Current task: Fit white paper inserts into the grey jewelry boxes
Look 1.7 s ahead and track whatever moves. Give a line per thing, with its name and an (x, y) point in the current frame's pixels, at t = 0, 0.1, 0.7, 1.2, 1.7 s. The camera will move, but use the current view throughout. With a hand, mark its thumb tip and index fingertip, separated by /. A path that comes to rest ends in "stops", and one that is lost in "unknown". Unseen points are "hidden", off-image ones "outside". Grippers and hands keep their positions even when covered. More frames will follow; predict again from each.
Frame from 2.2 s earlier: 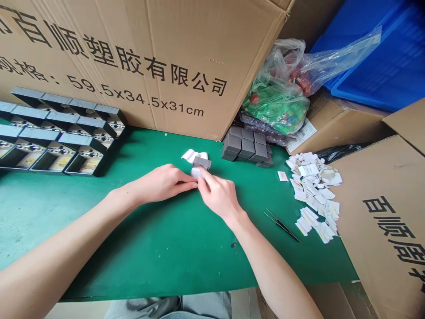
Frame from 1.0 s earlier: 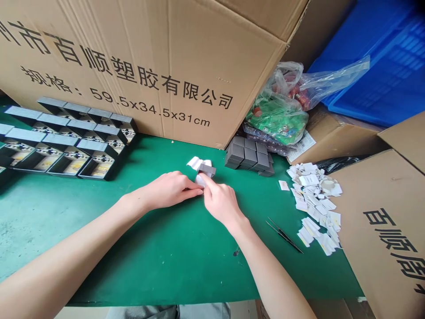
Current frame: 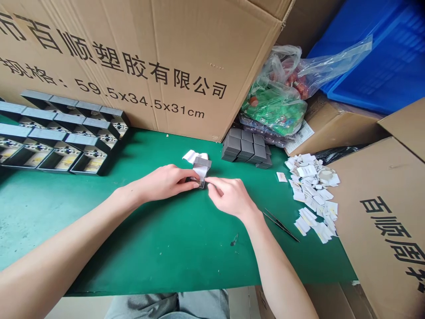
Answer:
right hand: (210, 185)/(203, 181) (205, 187)/(200, 181) (201, 186)/(197, 180) stops

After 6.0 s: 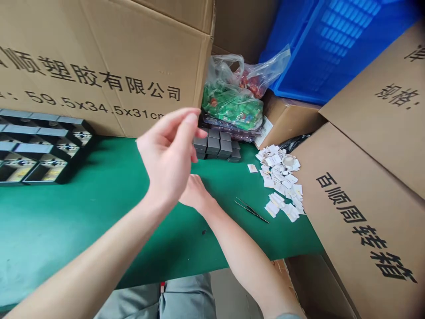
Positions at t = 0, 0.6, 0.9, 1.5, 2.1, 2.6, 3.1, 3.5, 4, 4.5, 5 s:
white ridged folded insert: hidden hidden hidden hidden hidden (257, 154) (223, 163) (170, 178) (168, 178) (166, 173) (165, 170)
left hand: (192, 122)/(200, 118) (151, 160)/(152, 150) (149, 158)/(155, 152) (143, 153)/(153, 155) (143, 152)/(153, 157) (144, 152)/(153, 157) (141, 157)/(150, 154) (170, 195)/(174, 165) (170, 191)/(173, 170) (162, 174)/(168, 170) (161, 170)/(166, 171)

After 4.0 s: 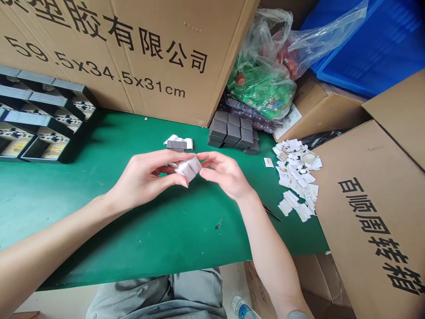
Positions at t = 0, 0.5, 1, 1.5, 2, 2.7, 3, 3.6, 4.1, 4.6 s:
open grey jewelry box: (176, 148) (176, 148) (176, 148) (176, 148) (176, 148) (184, 161) (187, 162) (184, 155) (177, 152) (172, 150)
white ridged folded insert: (189, 168) (186, 162) (184, 158) (187, 164) (191, 167) (186, 169) (187, 171) (185, 163) (184, 161) (183, 159)
left hand: (192, 184)/(194, 159) (184, 164)/(187, 158) (181, 158)/(184, 158) (180, 162)/(185, 160) (174, 181)/(172, 129) (183, 181)/(188, 148) (186, 184)/(189, 150) (184, 173)/(184, 136) (184, 160)/(188, 145) (184, 160)/(185, 143)
right hand: (199, 173)/(196, 160) (183, 172)/(188, 156) (187, 168)/(194, 164) (185, 175)/(189, 158) (196, 174)/(189, 165) (191, 176)/(180, 166) (192, 178)/(180, 167) (191, 171)/(180, 163) (191, 169)/(183, 168) (193, 163)/(189, 159)

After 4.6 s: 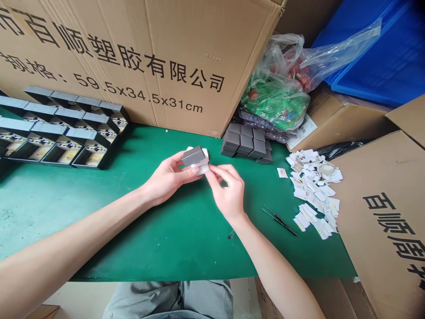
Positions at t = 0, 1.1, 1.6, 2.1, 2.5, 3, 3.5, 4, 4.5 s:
open grey jewelry box: (195, 160) (205, 163) (195, 168) (194, 167) (195, 168) (192, 164) (200, 164) (207, 168) (204, 164)
white ridged folded insert: (201, 167) (203, 172) (198, 179) (198, 177) (197, 181) (197, 172) (203, 173) stops
left hand: (202, 168)/(202, 153) (210, 177)/(210, 160) (207, 171)/(204, 161) (206, 169)/(207, 160) (206, 170)/(205, 164) (201, 160)/(202, 162) (206, 166)/(208, 164) (210, 176)/(208, 168) (206, 167)/(208, 159)
right hand: (209, 171)/(205, 168) (210, 169)/(207, 170) (205, 173)/(201, 172) (204, 174)/(202, 171) (204, 174)/(200, 170) (204, 175)/(203, 177) (210, 169)/(208, 171) (211, 170)/(207, 176) (207, 169)/(210, 168)

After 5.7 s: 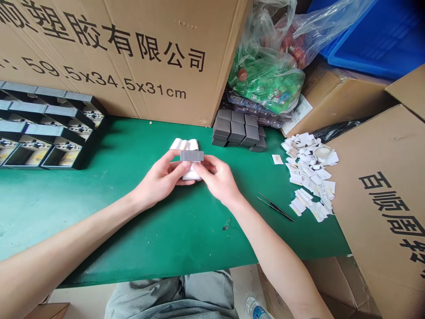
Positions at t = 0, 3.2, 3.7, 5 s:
open grey jewelry box: (191, 163) (192, 164) (189, 162) (179, 164)
white ridged folded insert: (191, 174) (189, 169) (187, 168) (177, 171)
white square lid insert: (277, 159) (277, 159) hidden (243, 153)
left hand: (195, 162)/(193, 158) (196, 166)/(190, 164) (194, 165)/(186, 164) (188, 159)/(188, 159)

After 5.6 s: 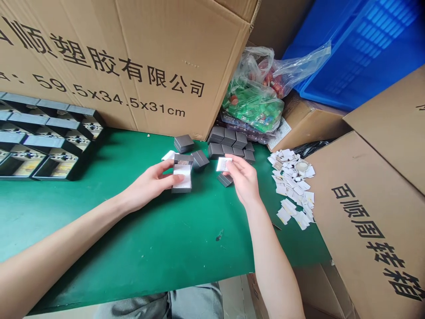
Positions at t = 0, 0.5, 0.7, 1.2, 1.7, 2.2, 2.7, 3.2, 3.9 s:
open grey jewelry box: (183, 174) (186, 174) (188, 175) (193, 182) (193, 184) (195, 187) (198, 191) (197, 190) (188, 174)
white ridged folded insert: (182, 178) (186, 179) (188, 180) (192, 187) (191, 188) (193, 191) (196, 195) (195, 197) (186, 180)
white square lid insert: (224, 164) (217, 165) (212, 166) (192, 175) (191, 176) hidden hidden hidden (187, 168)
left hand: (187, 175)/(188, 164) (190, 189)/(190, 164) (193, 188)/(191, 165) (194, 196)/(195, 169) (195, 200)/(197, 172) (194, 206)/(197, 171) (198, 211)/(202, 176) (192, 209)/(204, 173) (190, 193)/(186, 160)
right hand: (227, 162)/(225, 157) (221, 165)/(221, 159) (219, 167)/(216, 161) (201, 179)/(190, 178) (199, 176)/(190, 175) (199, 176)/(197, 172) (204, 180)/(195, 176) (197, 181)/(192, 172) (209, 168)/(208, 159)

